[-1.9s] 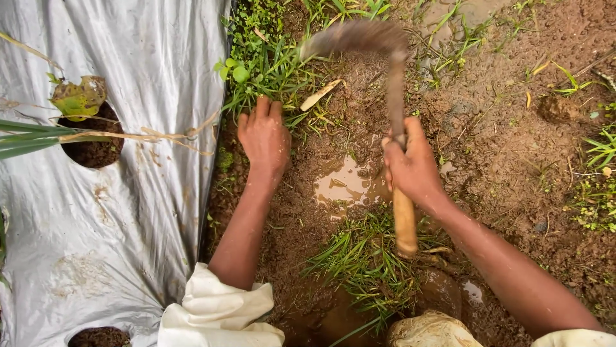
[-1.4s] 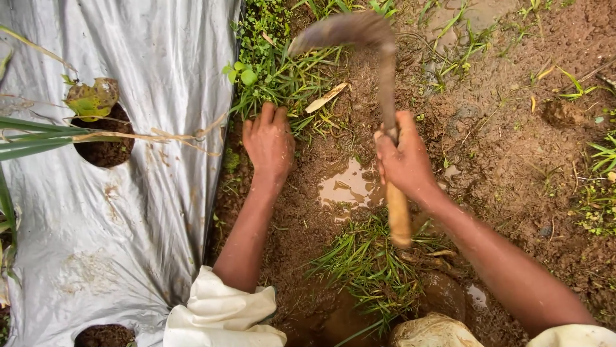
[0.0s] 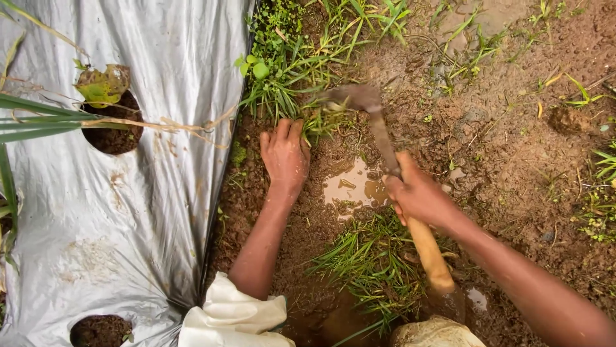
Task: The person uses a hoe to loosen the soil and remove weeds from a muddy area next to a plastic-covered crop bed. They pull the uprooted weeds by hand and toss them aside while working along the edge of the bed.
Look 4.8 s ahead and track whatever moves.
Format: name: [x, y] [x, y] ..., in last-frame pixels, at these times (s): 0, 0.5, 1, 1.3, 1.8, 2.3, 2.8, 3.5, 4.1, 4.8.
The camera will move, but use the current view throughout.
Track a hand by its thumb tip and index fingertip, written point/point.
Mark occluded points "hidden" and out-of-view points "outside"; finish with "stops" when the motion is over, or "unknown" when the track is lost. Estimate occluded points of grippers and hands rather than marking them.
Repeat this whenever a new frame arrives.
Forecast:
curved sickle hoe with wooden handle: [388, 154] [387, 167] [427, 199] [474, 221] [486, 214] [531, 125] [460, 119] [426, 142] [462, 139] [460, 133]
small tuft of grass: [320, 121] [323, 129] [348, 161] [380, 195] hidden hidden hidden hidden hidden hidden
left hand: [298, 131]/[301, 122] [305, 142]/[310, 127] [338, 182]/[338, 172] [377, 209]/[366, 197] [397, 238]/[390, 206] [376, 180]/[371, 173] [313, 122]/[324, 109] [323, 107]/[324, 106] [346, 116]/[346, 111] [320, 126]/[321, 125]
right hand: [392, 176]/[390, 162] [396, 203]/[396, 187] [435, 231]/[428, 212] [487, 256]/[487, 217] [511, 250]/[500, 235] [516, 161]/[521, 152] [455, 145]/[458, 133] [430, 174]/[426, 157] [460, 169]/[458, 152] [449, 167]/[451, 151]

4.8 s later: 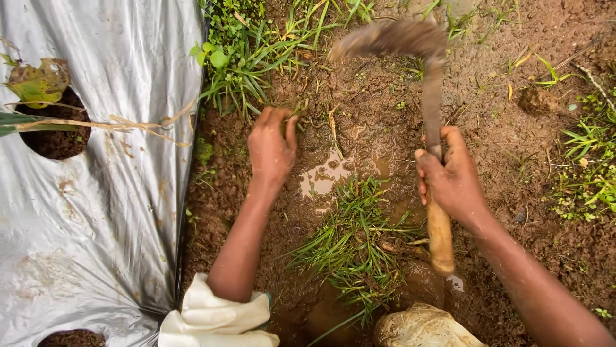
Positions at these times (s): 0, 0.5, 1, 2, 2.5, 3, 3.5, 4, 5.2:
curved sickle hoe with wooden handle: [432, 120] [418, 134] [420, 119] [388, 149] [390, 139] [394, 124] [394, 131] [415, 190] [496, 161]
left hand: [291, 119]/[292, 117] [304, 119]/[298, 104] [292, 114]/[295, 109] [284, 136]/[285, 132] [281, 148]/[279, 140] [276, 136]/[280, 129] [307, 161]/[309, 153] [355, 205]/[346, 170] [316, 130]/[322, 116]
right hand: [423, 156]/[424, 139] [415, 164]/[412, 146] [408, 156]/[410, 140] [399, 184]/[394, 168] [394, 168]/[391, 153] [391, 154]/[389, 141] [398, 162]/[395, 147] [428, 194]/[435, 235] [486, 193]/[493, 179]

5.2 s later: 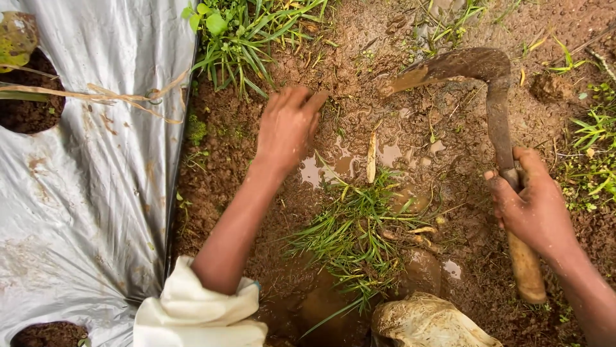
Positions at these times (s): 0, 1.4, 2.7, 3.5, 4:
curved sickle hoe with wooden handle: [502, 145] outside hidden outside outside
left hand: [317, 107]/[323, 93] [348, 308]/[354, 264] outside outside outside
right hand: [491, 178]/[497, 163] outside unknown

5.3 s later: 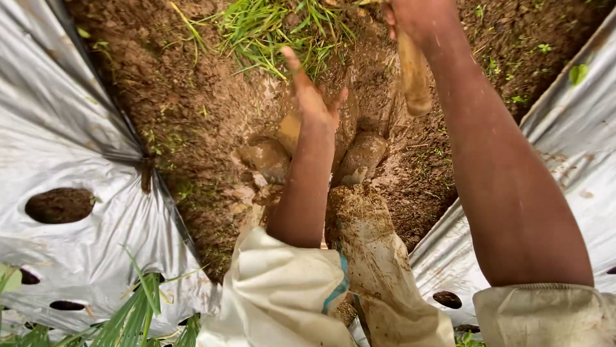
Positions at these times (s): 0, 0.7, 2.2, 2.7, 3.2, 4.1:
curved sickle hoe with wooden handle: [406, 34] [383, 46] [462, 45] [395, 22] [378, 55] [343, 145]
pile of uprooted grassy weeds: [284, 27] [278, 9] [304, 4] [314, 12] [324, 13] [308, 10]
left hand: [287, 56]/[295, 65] outside/[258, 29] [307, 34]/[253, 7] [333, 30]/outside [337, 23]/outside [313, 68]/[260, 27]
right hand: outside/[388, 7] [382, 69]/[392, 40] [442, 78]/[447, 66] [392, 26]/[392, 1] [379, 77]/[374, 74] [332, 171]/[339, 139]

